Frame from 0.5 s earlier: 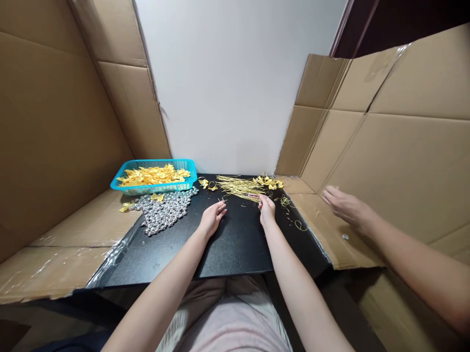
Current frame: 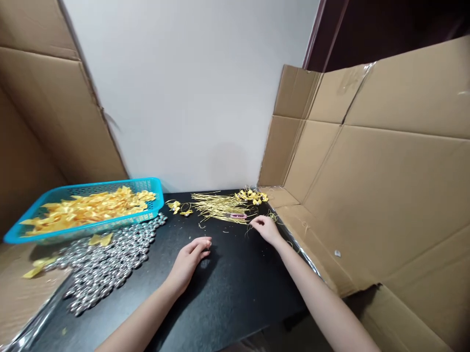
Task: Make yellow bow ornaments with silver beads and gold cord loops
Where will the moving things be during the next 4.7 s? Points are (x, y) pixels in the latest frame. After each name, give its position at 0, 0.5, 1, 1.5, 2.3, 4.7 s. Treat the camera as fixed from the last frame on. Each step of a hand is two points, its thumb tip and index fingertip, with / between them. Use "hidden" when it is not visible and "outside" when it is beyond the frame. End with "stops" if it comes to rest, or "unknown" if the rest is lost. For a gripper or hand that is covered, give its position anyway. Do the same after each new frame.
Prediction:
left hand: (209, 240)/(211, 242) (233, 233)/(234, 234) (234, 236)/(234, 234) (236, 235)/(236, 234) (241, 243)/(240, 239) unknown
right hand: (250, 217)/(249, 214) (238, 235)/(237, 227) (236, 237)/(232, 239) (238, 236)/(238, 236) (307, 238)/(303, 245) (287, 224)/(288, 222)

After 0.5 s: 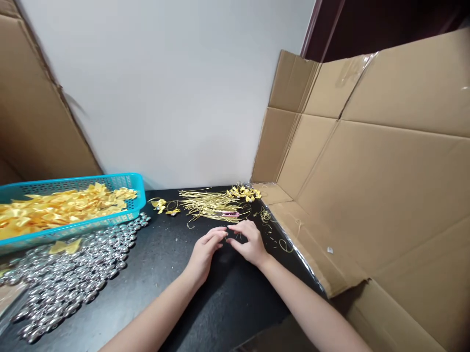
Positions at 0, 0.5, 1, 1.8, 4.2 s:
left hand: (224, 235)/(225, 235) (226, 237)/(226, 235) (228, 237)/(229, 235) (234, 245)/(233, 240) unknown
right hand: (230, 236)/(229, 227) (228, 239)/(224, 242) (230, 238)/(230, 238) (303, 238)/(299, 247) (281, 222)/(282, 220)

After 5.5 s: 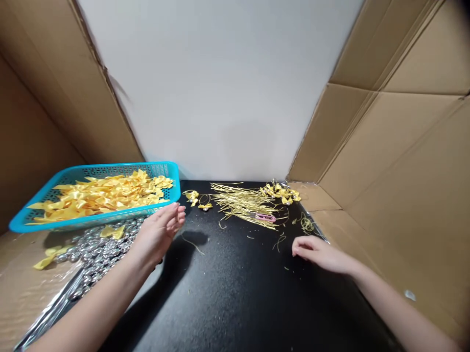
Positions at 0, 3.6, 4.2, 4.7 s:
yellow ribbon bow: hidden (189, 253) (233, 246) (232, 245)
thin gold cord: (192, 243) (207, 259) (248, 261) (244, 260)
left hand: (179, 204)/(178, 205) (175, 266)/(185, 260) (235, 249)/(231, 253) (231, 250)/(227, 248)
right hand: (291, 251)/(297, 258) (221, 244)/(216, 256) (235, 236)/(235, 246) (233, 232)/(233, 243)

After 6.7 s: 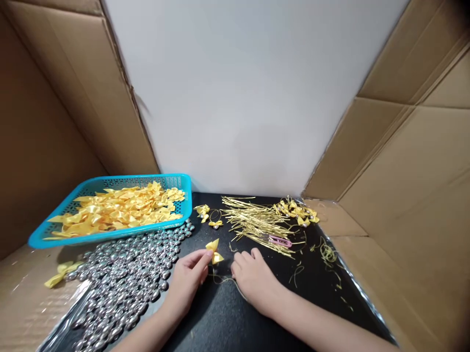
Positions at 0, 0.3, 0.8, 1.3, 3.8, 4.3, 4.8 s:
yellow ribbon bow: (214, 251) (216, 230) (229, 210) (214, 256) hidden (218, 305) (218, 305)
left hand: (215, 251)/(215, 258) (220, 228)/(217, 223) (232, 203)/(237, 207) (227, 252)/(218, 256) unknown
right hand: (234, 270)/(234, 271) (243, 248)/(242, 249) (231, 274)/(233, 272) (232, 272)/(233, 272) unknown

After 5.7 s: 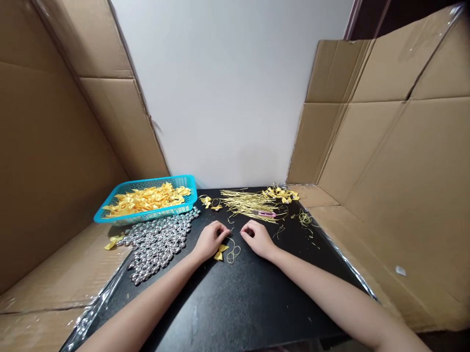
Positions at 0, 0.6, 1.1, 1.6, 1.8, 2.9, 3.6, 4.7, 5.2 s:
thin gold cord: (234, 250) (234, 246) (234, 244) (235, 242) (235, 243) (234, 243) (233, 245) (231, 235) (232, 237)
left hand: (230, 228)/(228, 227) (235, 230)/(235, 231) (236, 230)/(237, 231) (235, 242)/(231, 242) (235, 245)/(231, 245) (236, 245)/(233, 244) (235, 242)/(232, 240) (231, 230)/(229, 232) (234, 228)/(234, 234)
right hand: (238, 228)/(241, 231) (234, 231)/(234, 231) (239, 222)/(236, 222) (237, 224)/(239, 227) (240, 224)/(242, 225) (238, 242)/(238, 240) (234, 239)/(233, 239) (240, 227)/(235, 226) (233, 231)/(233, 230)

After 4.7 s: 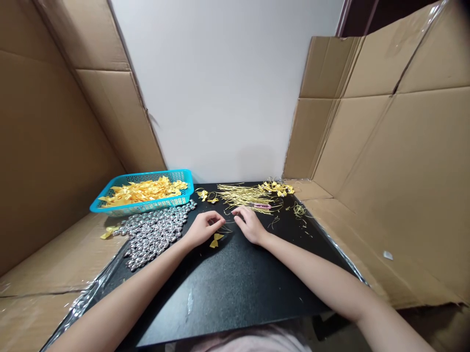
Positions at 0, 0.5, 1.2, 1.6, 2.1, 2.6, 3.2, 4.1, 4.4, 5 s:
yellow ribbon bow: (216, 240) (216, 240) (216, 240) (216, 240) (216, 240) (217, 239) (222, 236) (225, 225) (223, 224) (224, 219)
thin gold cord: (227, 228) (227, 228) (234, 214) (238, 212) (240, 214) (249, 214) (253, 214) (252, 202) (288, 153) (283, 216)
left hand: (227, 220)/(225, 223) (230, 218)/(229, 224) (229, 220)/(229, 226) (227, 222)/(226, 229) (225, 226)/(220, 234) (220, 238)/(209, 243) (223, 239)/(215, 241) (227, 224)/(227, 230) (226, 223)/(226, 227) (227, 222)/(227, 221)
right hand: (235, 218)/(231, 217) (228, 220)/(228, 220) (257, 192)/(253, 191) (276, 184)/(273, 183) (294, 180)/(291, 179) (295, 180)/(292, 179) (293, 180)/(290, 179) (280, 164)/(277, 163) (306, 114)/(302, 113) (241, 211)/(242, 217)

